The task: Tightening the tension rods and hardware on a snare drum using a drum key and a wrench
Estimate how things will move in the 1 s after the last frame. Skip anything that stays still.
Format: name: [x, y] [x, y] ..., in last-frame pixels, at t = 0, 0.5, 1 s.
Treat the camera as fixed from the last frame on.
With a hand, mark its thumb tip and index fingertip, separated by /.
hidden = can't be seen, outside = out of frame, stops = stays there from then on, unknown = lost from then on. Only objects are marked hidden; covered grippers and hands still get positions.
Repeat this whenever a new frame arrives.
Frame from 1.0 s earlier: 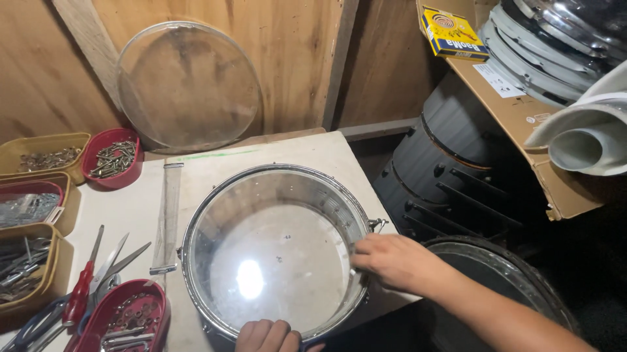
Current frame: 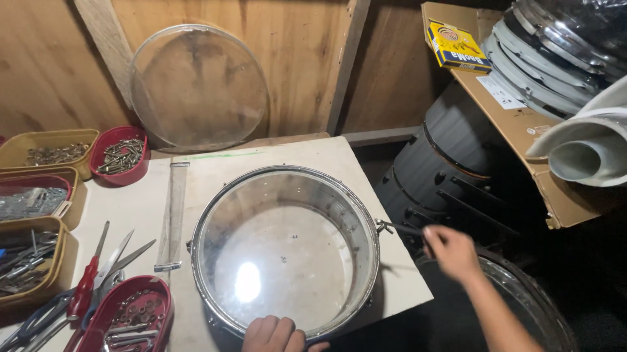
slim metal wrench: [407, 230] [397, 217] [388, 205]
right hand: [428, 232]/[423, 235] [345, 256]/[345, 247] [390, 180]/[392, 179]

